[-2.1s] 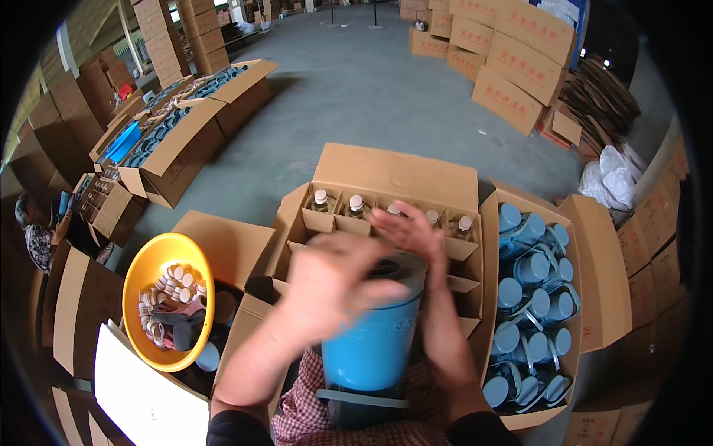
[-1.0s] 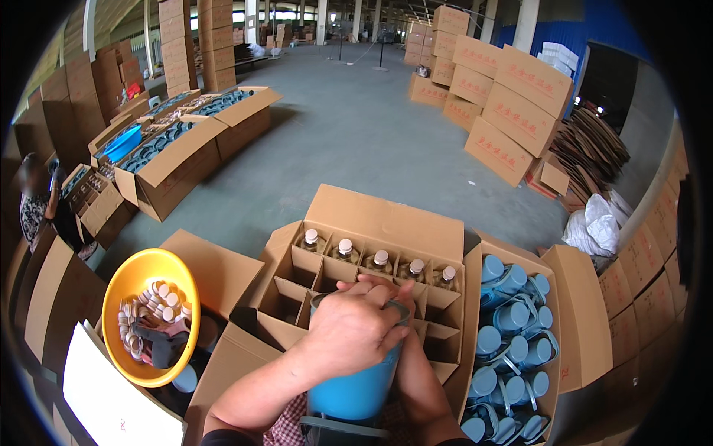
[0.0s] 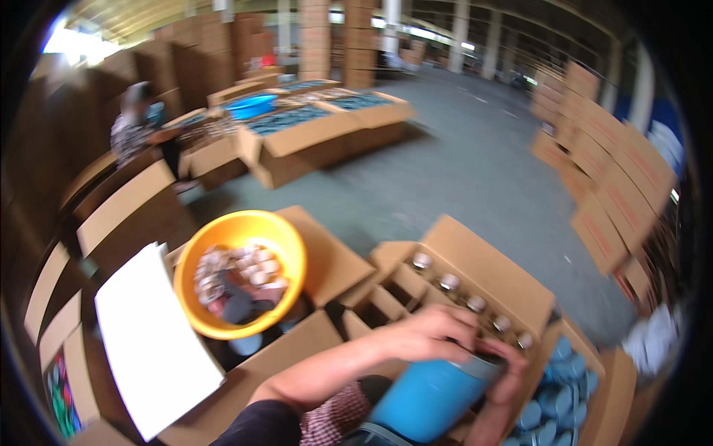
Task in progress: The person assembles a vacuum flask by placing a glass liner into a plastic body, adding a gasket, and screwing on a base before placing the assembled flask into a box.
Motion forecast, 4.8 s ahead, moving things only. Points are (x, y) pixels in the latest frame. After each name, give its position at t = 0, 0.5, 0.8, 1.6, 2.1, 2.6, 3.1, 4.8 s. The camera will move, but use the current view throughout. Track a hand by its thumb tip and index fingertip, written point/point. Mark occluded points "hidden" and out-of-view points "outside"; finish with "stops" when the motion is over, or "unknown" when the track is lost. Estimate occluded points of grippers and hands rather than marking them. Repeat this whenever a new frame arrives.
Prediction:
blue plastic flask: (429, 399) (419, 395) (419, 399) (435, 444) (411, 398) (555, 420) (580, 414) (545, 384)
blue plastic flask: (559, 400) (559, 400) (559, 400) (559, 400) (559, 400) (559, 400) hidden (608, 383)
grey flask base: (479, 359) (466, 354) (459, 356) (503, 414) (428, 318) (553, 342) (563, 382) hidden
left hand: (464, 364)/(464, 355) (465, 353)/(445, 345) (445, 323)/(451, 325) (449, 384)/(452, 393) (366, 358)/(381, 366) (495, 401)/(502, 400) (452, 408)/(458, 409) (463, 406)/(467, 408)
right hand: (523, 353)/(484, 343) (515, 342)/(475, 341) (507, 364)/(479, 359) (506, 416)/(521, 394) outside outside (584, 445)/(589, 445) (640, 390)/(634, 398)

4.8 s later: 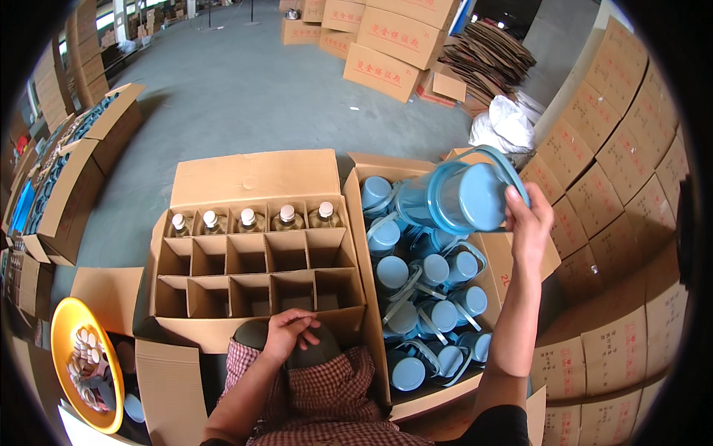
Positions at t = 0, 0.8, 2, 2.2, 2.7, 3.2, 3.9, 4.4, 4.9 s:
blue plastic flask: (451, 198) (198, 325) (247, 358) (229, 357) (243, 333) (243, 333) (243, 333) (262, 360) (255, 357)
grey flask base: hidden (111, 270) (213, 297) (196, 281) (211, 238) (203, 240) (110, 281) (132, 266) (192, 293)
silvery glass liner: (287, 219) (287, 219) (287, 219) (287, 219) (289, 209) (281, 202) (167, 219) (191, 325) hidden
left hand: (306, 318)/(313, 316) (161, 300)/(179, 276) (174, 329)/(185, 288) (161, 303)/(176, 265) (178, 237)/(200, 223) (207, 243)/(219, 232) (136, 237)/(162, 217) (118, 264)/(139, 250) (173, 336)/(179, 293)
right hand: (511, 186)/(510, 198) (325, 407)/(313, 402) (222, 260)/(219, 282) (225, 235)/(213, 246) (290, 217)/(292, 202) (292, 197)/(282, 171) (213, 158)/(235, 95) (220, 317)/(192, 294) (251, 252)/(218, 241)

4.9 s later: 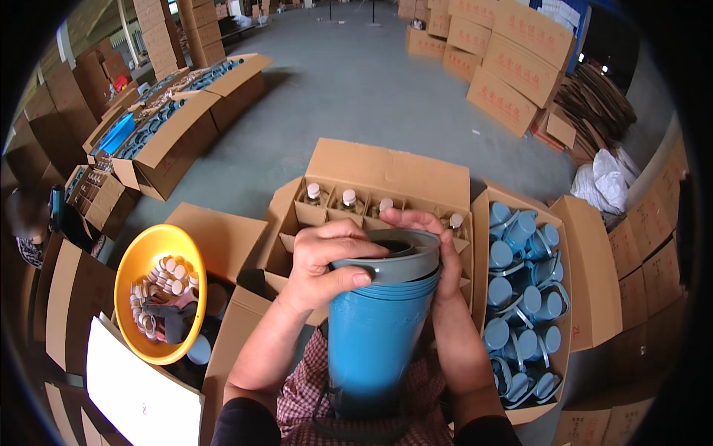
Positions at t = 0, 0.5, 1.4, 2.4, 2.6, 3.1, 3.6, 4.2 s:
blue plastic flask: (375, 334) (379, 357) (368, 337) (368, 348) (364, 350) (363, 353) (380, 343) (374, 341)
grey flask base: (387, 254) (405, 271) (378, 260) (380, 270) (374, 272) (366, 257) (401, 264) (393, 271)
left hand: (372, 287)/(378, 251) (393, 337)/(393, 273) (352, 269)/(363, 249) (382, 320)/(367, 279) (374, 319)/(357, 277) (408, 296)/(400, 264) (413, 293)/(396, 268) (399, 293)/(388, 275)
right hand: (453, 234)/(409, 218) (458, 294)/(439, 268) (436, 243)/(411, 245) (450, 263)/(407, 263) (447, 243)/(387, 262) (440, 226)/(382, 243) (455, 228)/(397, 214) (460, 241)/(393, 248)

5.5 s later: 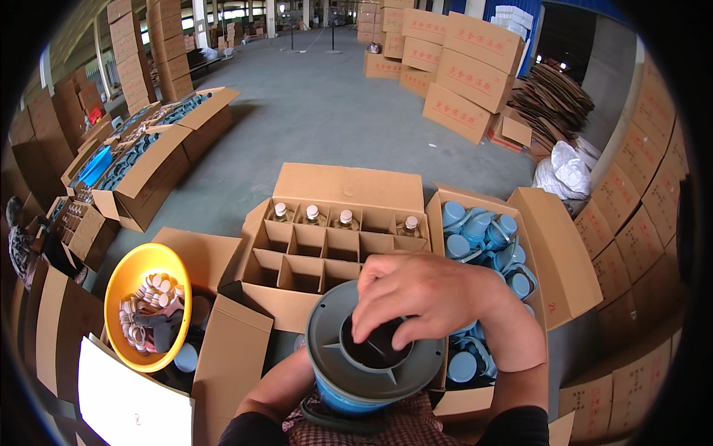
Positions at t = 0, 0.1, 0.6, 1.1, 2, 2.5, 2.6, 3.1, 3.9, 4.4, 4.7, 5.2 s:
blue plastic flask: (359, 385) (363, 388) (342, 319) (435, 290) (487, 252) stops
blue plastic flask: (511, 256) (511, 256) (511, 256) (511, 256) (511, 256) (516, 257) (515, 259) (527, 238) (371, 318) (324, 284) (331, 280) (331, 280)
grey flask base: (374, 340) (382, 345) (341, 244) (448, 207) hidden hidden hidden hidden hidden hidden hidden hidden
grey flask base: hidden hidden hidden hidden hidden hidden hidden hidden (394, 249) (323, 229) (327, 203) (343, 214)
left hand: (360, 286)/(376, 289) (360, 288)/(375, 291) (310, 314)/(321, 312) (391, 292)/(396, 281) (474, 274)/(473, 277) (466, 293)/(469, 290) (467, 292)/(469, 289) (466, 267)/(470, 274) (350, 301)/(356, 302) (299, 235)/(312, 217) (325, 193)/(324, 194) (334, 203)/(335, 204)
right hand: (394, 350)/(364, 334) (398, 349)/(372, 330) (402, 334)/(391, 319) (440, 370)/(446, 333) (483, 255)/(487, 250) (503, 250)/(512, 251) (503, 255)/(511, 259) (549, 250)/(554, 256) (398, 240)/(400, 232) (360, 209)/(332, 198) (351, 226)/(348, 221) (408, 243)/(412, 227)

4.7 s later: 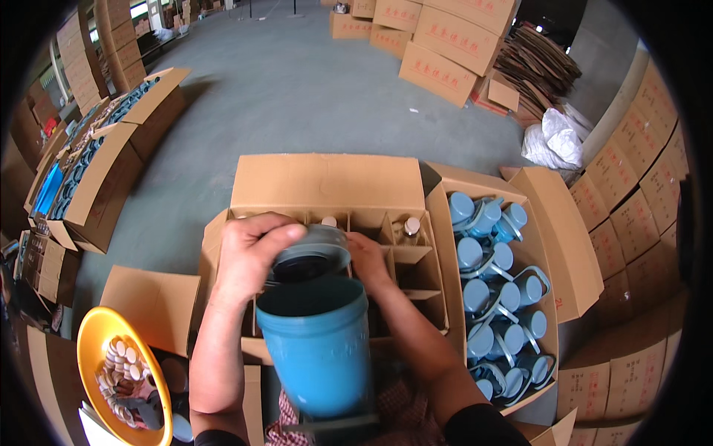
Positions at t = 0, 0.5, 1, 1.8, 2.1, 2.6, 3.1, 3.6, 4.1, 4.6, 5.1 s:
blue plastic flask: (321, 355) (321, 355) (321, 355) (369, 392) (365, 401) (367, 408) (368, 410) (367, 423) (363, 418) (371, 387) (363, 401)
grey flask base: (309, 255) (331, 248) (299, 228) (225, 309) (261, 252) (367, 334) (379, 344) (374, 363) (363, 357) (390, 309) (344, 318)
silvery glass liner: (409, 231) (407, 234) (387, 200) (369, 340) (366, 342) hidden hidden hidden hidden hidden hidden
left hand: (303, 241)/(302, 236) (317, 234)/(318, 231) (313, 234)/(340, 222) (272, 301)/(313, 287) (218, 260)/(215, 240) (329, 403)/(351, 315) (346, 398)/(362, 348) (375, 421)/(351, 369) (365, 392)/(342, 362) (409, 372)/(375, 334) (421, 353)/(392, 335)
right hand: (340, 246)/(334, 238) (406, 244)/(409, 224) (386, 237)/(360, 189) (404, 332)/(367, 309) (390, 322)/(368, 304) (458, 312)/(405, 296) (468, 328)/(417, 308) (476, 389)/(414, 343) (444, 326)/(401, 335) (425, 241)/(386, 229) (433, 281)/(380, 253)

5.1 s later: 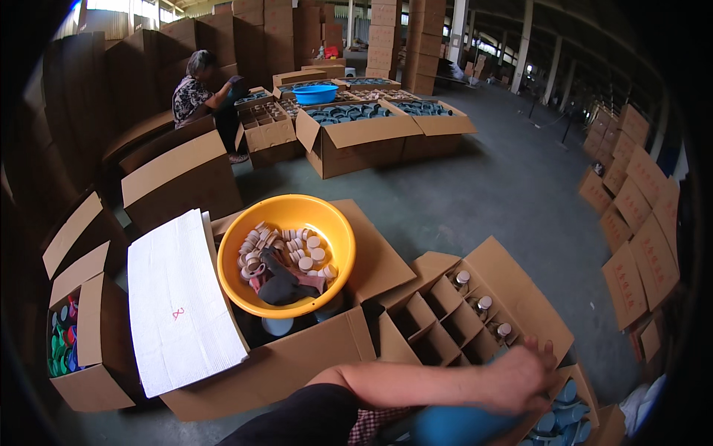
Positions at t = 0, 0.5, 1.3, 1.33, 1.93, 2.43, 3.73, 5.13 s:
blue plastic flask: (462, 424) (468, 425) (452, 432) (453, 432) (445, 440) (441, 445) (440, 418) hidden
grey flask base: (515, 368) (513, 371) (517, 400) (517, 401) (512, 419) (508, 415) (502, 364) (599, 443)
left hand: (544, 402)/(540, 385) (545, 402)/(533, 389) (478, 392)/(484, 406) (476, 394)/(482, 407) (475, 408)/(478, 423) (468, 404)/(470, 419) (425, 380)/(423, 395) outside
right hand: (558, 387)/(547, 357) (559, 392)/(542, 377) (518, 444)/(530, 415) (516, 442)/(529, 417) (526, 433)/(516, 424) (518, 426)/(527, 416) (531, 429)/(535, 405) unknown

